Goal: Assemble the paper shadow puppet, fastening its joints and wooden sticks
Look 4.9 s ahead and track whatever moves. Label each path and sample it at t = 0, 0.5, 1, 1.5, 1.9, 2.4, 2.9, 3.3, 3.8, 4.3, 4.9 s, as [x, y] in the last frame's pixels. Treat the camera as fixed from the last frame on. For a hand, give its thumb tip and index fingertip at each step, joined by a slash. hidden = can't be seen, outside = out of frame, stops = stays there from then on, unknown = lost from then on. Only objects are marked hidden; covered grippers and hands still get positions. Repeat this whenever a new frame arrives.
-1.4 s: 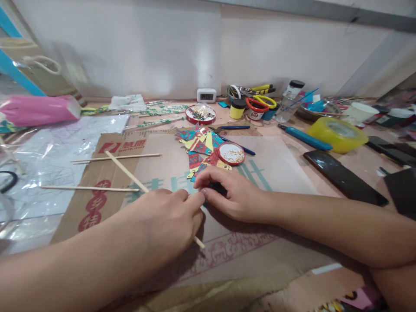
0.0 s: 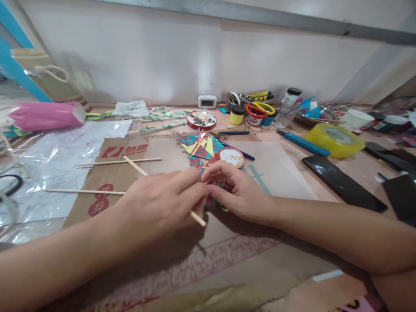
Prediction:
wooden stick: [164, 191] [170, 185] [169, 183] [170, 182] [168, 180] [169, 182] [170, 182] [169, 182] [169, 182] [169, 182] [170, 186]
left hand: [196, 197]/[198, 199] [202, 188]/[203, 190] [203, 187]/[200, 188] [202, 183]/[203, 184] [201, 181]/[202, 183] [200, 183]/[201, 186] [200, 183]/[202, 187] [200, 185]/[201, 186] [199, 187]/[202, 185] [198, 188]/[201, 186] [200, 193]/[208, 189]
right hand: [204, 190]/[204, 184] [202, 199]/[199, 177] [203, 193]/[201, 176] [202, 193]/[203, 174] [202, 187]/[205, 172] [204, 183]/[200, 176] [208, 188]/[202, 174] [201, 187]/[201, 173] [204, 192]/[203, 173] [205, 184]/[201, 177] [210, 196]/[202, 178]

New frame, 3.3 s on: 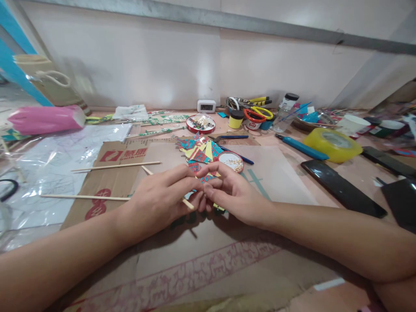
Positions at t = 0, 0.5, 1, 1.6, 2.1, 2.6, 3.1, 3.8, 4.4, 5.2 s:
wooden stick: [167, 187] [167, 187] [167, 188] [168, 191] [158, 182] [174, 183] [172, 186] [158, 185] [135, 181] [157, 181]
right hand: [200, 192]/[200, 178] [202, 198]/[201, 178] [204, 190]/[199, 182] [208, 202]/[200, 183] [220, 203]/[223, 200] [219, 201]/[221, 197] [219, 201]/[220, 199] [216, 195]/[215, 193] [210, 194]/[213, 187] [208, 192]/[211, 185]

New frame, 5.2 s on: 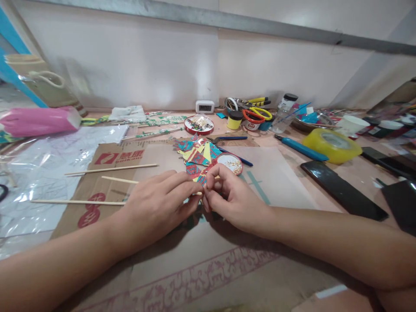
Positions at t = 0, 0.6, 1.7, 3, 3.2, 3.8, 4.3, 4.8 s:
wooden stick: [152, 185] [150, 186] [167, 191] [161, 193] [161, 192] [159, 193] [148, 192] [149, 191]
left hand: [196, 194]/[198, 191] [197, 206]/[199, 200] [195, 198]/[202, 198] [199, 199]/[198, 200] [199, 197]/[198, 197] [199, 197]/[192, 204] [192, 196]/[196, 201] [194, 197]/[195, 197]
right hand: [206, 196]/[209, 189] [206, 201]/[206, 188] [215, 202]/[216, 198] [216, 203]/[217, 202] [216, 200]/[216, 200] [217, 201]/[217, 202] [215, 201]/[215, 201] [215, 200]/[214, 197]

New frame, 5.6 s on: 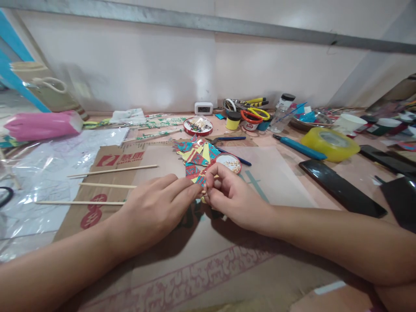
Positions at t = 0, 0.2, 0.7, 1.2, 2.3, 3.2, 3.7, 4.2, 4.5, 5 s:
wooden stick: [140, 187] [147, 186] [157, 189] [160, 189] [159, 191] [160, 191] [156, 189] [163, 191] stops
left hand: [189, 198]/[200, 190] [194, 190]/[197, 187] [195, 199]/[198, 194] [195, 197]/[198, 196] [198, 203]/[204, 195] [198, 203]/[204, 194] [194, 196]/[197, 198] [194, 198]/[199, 197] stops
right hand: [205, 198]/[209, 185] [206, 198]/[210, 187] [208, 190]/[207, 186] [209, 189]/[202, 185] [207, 205]/[196, 188] [206, 196]/[197, 187] [210, 200]/[201, 190] [206, 202]/[191, 180] [206, 202]/[192, 183] [206, 201]/[193, 185]

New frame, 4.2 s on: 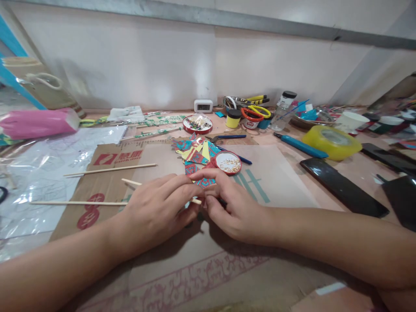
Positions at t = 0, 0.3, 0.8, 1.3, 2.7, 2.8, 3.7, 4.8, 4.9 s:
wooden stick: [161, 191] [162, 192] [162, 191] [162, 190] [164, 191] [164, 192] [163, 194] [152, 195] [149, 193]
right hand: [205, 202]/[190, 180] [206, 201]/[191, 182] [206, 201]/[192, 185] [209, 202]/[198, 182] [213, 202]/[201, 189] [213, 203]/[202, 190] [211, 204]/[198, 190] stops

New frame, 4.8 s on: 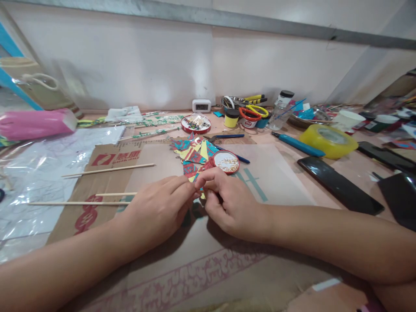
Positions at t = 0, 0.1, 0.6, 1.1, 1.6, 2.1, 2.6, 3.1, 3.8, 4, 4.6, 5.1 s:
wooden stick: [148, 194] [145, 192] [146, 196] [106, 197] [133, 180] [109, 161] [81, 138] stops
colorful paper shadow puppet: [198, 165] [198, 165] [198, 165] [198, 166] [199, 164] [196, 164] [198, 163] [198, 162] [204, 174] stops
chopsticks in green-printed plastic wrapper: [149, 133] [149, 133] [149, 133] [149, 133] [149, 133] [149, 133] [149, 133] [146, 129] [193, 137] [198, 137] [198, 159] [185, 130]
left hand: [189, 192]/[194, 196] [188, 194]/[193, 197] [189, 192]/[190, 201] [189, 206]/[197, 194] [190, 187]/[197, 183] [141, 148]/[151, 145] [125, 129]/[124, 124] [143, 136]/[139, 128] [169, 154]/[171, 155] [169, 156]/[171, 154] [170, 169]/[183, 168] [153, 131]/[163, 135]
right hand: [209, 198]/[196, 190] [208, 197]/[196, 187] [207, 196]/[194, 186] [205, 189]/[195, 184] [209, 190]/[200, 180] [203, 188]/[196, 183] [202, 189]/[195, 185] [205, 188]/[196, 182] [221, 152]/[216, 151] [214, 145]/[212, 144] [203, 163]/[198, 164] [227, 138]/[226, 148]

